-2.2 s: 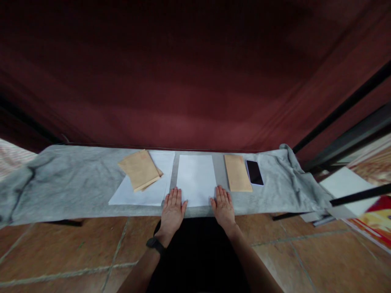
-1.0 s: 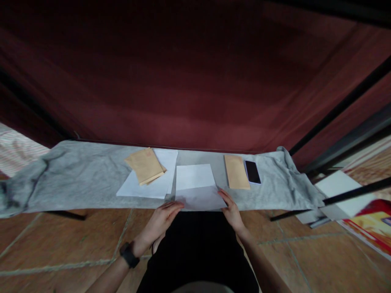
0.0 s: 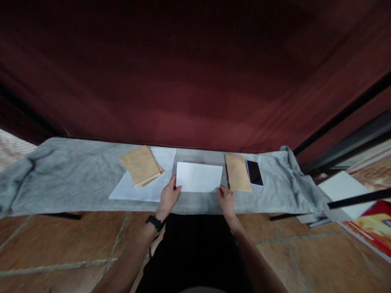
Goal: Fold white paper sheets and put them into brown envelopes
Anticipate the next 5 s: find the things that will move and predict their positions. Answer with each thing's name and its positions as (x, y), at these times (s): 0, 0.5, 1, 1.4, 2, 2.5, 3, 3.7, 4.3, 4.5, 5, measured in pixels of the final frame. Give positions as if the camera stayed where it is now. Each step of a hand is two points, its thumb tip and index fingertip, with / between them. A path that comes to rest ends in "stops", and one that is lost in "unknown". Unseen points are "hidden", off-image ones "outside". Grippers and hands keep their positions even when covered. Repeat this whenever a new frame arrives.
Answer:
left hand: (179, 186)/(176, 175) (179, 186)/(177, 173) (179, 188)/(181, 177) (199, 193)/(202, 180) (192, 191)/(187, 181) (186, 192)/(179, 182) (200, 188)/(199, 177) (193, 181)/(193, 171) (187, 180)/(182, 170) (187, 179)/(181, 170) (197, 178)/(198, 170)
right hand: (218, 189)/(216, 189) (217, 188)/(218, 183) (218, 191)/(218, 183) (199, 187)/(199, 178) (200, 191)/(206, 181) (208, 193)/(218, 184) (206, 186)/(211, 177) (199, 180)/(201, 172) (207, 179)/(215, 172) (211, 179)/(218, 174) (199, 177)/(200, 170)

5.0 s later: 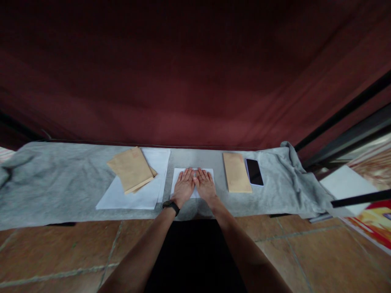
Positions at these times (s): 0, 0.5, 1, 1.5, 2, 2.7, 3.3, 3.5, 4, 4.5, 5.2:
white paper sheet: (194, 182) (194, 183) (193, 183) (193, 183) (201, 169) (195, 187) stops
left hand: (193, 180)/(194, 172) (190, 178)/(186, 170) (182, 179)/(176, 171) (178, 187)/(174, 179) (179, 176)/(182, 173) (178, 195)/(176, 182) (190, 198)/(192, 187) (193, 200)/(194, 189) (192, 200)/(183, 187) (191, 200)/(183, 187) (191, 201)/(194, 188)
right hand: (195, 179)/(196, 172) (199, 177)/(206, 169) (205, 179)/(214, 171) (199, 199)/(202, 186) (205, 181)/(200, 178) (207, 202)/(199, 204) (196, 203)/(195, 191) (197, 203)/(196, 192) (204, 203)/(209, 189) (212, 203)/(217, 191) (196, 196)/(195, 185)

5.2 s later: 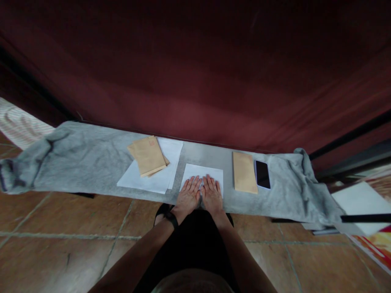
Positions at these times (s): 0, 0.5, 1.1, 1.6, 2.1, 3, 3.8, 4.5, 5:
left hand: (198, 192)/(202, 181) (201, 183)/(205, 174) (193, 179)/(192, 168) (201, 178)/(203, 169) (197, 176)/(198, 166) (191, 179)/(190, 168) (189, 172)/(189, 174) (184, 188)/(184, 184) (189, 180)/(188, 184)
right hand: (203, 188)/(203, 178) (205, 188)/(205, 178) (215, 186)/(220, 177) (206, 178)/(205, 171) (208, 176)/(211, 168) (217, 191)/(223, 181) (218, 204)/(221, 191) (217, 198)/(210, 191) (216, 185)/(214, 185)

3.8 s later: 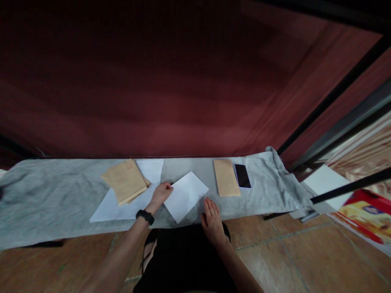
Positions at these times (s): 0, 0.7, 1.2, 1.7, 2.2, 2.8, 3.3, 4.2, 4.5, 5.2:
left hand: (172, 190)/(172, 191) (167, 207)/(168, 202) (173, 198)/(173, 202) (173, 198)/(172, 203) (173, 197)/(172, 203) (174, 198)/(171, 200) (191, 210)/(193, 198) (188, 210)/(188, 196) (186, 210)/(180, 196) (186, 205)/(182, 192)
right hand: (205, 216)/(205, 201) (204, 209)/(195, 204) (201, 197)/(199, 197) (200, 197)/(200, 197) (200, 198)/(199, 198) (199, 198)/(201, 197) (200, 198)/(201, 190) (190, 207)/(194, 194) (192, 207)/(197, 194) (195, 207)/(199, 194)

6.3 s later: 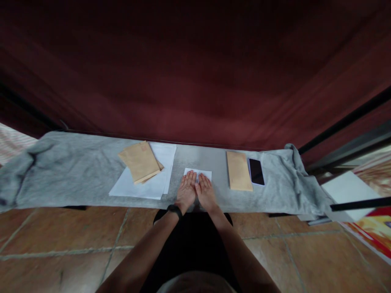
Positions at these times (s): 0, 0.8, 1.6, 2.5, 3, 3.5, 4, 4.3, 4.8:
left hand: (194, 186)/(195, 174) (195, 187)/(198, 176) (195, 186)/(191, 175) (203, 186)/(202, 175) (196, 183)/(196, 173) (194, 182)/(196, 172) (193, 179)/(190, 170) (190, 179)/(186, 169) (197, 184)/(197, 174)
right hand: (198, 185)/(198, 176) (197, 185)/(199, 176) (202, 186)/(207, 176) (207, 187)/(210, 177) (201, 182)/(204, 174) (199, 181)/(201, 173) (203, 182)/(208, 173) (204, 182)/(210, 173) (209, 183)/(211, 174)

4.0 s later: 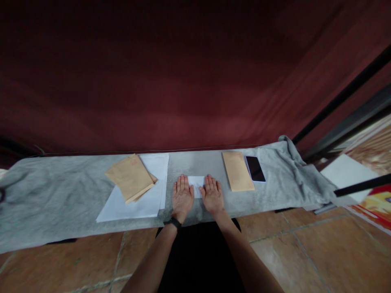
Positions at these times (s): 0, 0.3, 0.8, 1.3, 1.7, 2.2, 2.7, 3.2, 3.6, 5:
left hand: (191, 188)/(186, 178) (188, 188)/(182, 178) (195, 192)/(194, 181) (205, 196)/(208, 185) (206, 186)/(206, 176) (191, 186)/(187, 175) (195, 202)/(194, 189) (196, 206)/(195, 195) (197, 208)/(197, 198) (186, 200)/(193, 194)
right hand: (202, 188)/(206, 178) (203, 189)/(208, 178) (208, 189)/(210, 179) (210, 191)/(209, 180) (209, 189)/(209, 180) (210, 190)/(209, 180) (210, 190)/(209, 180) (194, 193)/(189, 187) (187, 187)/(184, 182) (211, 199)/(208, 189)

